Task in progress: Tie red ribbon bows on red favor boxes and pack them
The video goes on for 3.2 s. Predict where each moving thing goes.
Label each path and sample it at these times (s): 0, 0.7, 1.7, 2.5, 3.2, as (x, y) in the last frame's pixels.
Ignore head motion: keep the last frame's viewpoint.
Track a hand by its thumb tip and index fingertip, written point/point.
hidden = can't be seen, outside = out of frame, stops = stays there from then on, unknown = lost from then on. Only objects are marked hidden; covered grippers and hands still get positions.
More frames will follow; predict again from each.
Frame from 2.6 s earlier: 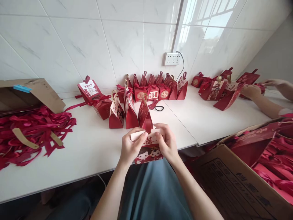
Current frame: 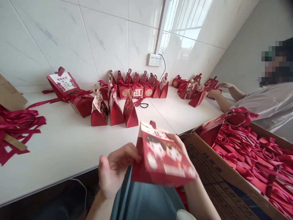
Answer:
red favor box with cartoon couple: (161, 156) (156, 168) (156, 167) (179, 155) (170, 145)
left hand: (108, 152)/(139, 162) (151, 137)/(155, 131) (151, 139)/(157, 135) (184, 179)/(173, 149) (146, 141)/(146, 133)
right hand: (168, 130)/(162, 138) (168, 141)/(166, 149) (164, 139)/(162, 145) (185, 130)/(184, 132) (190, 134)/(180, 127)

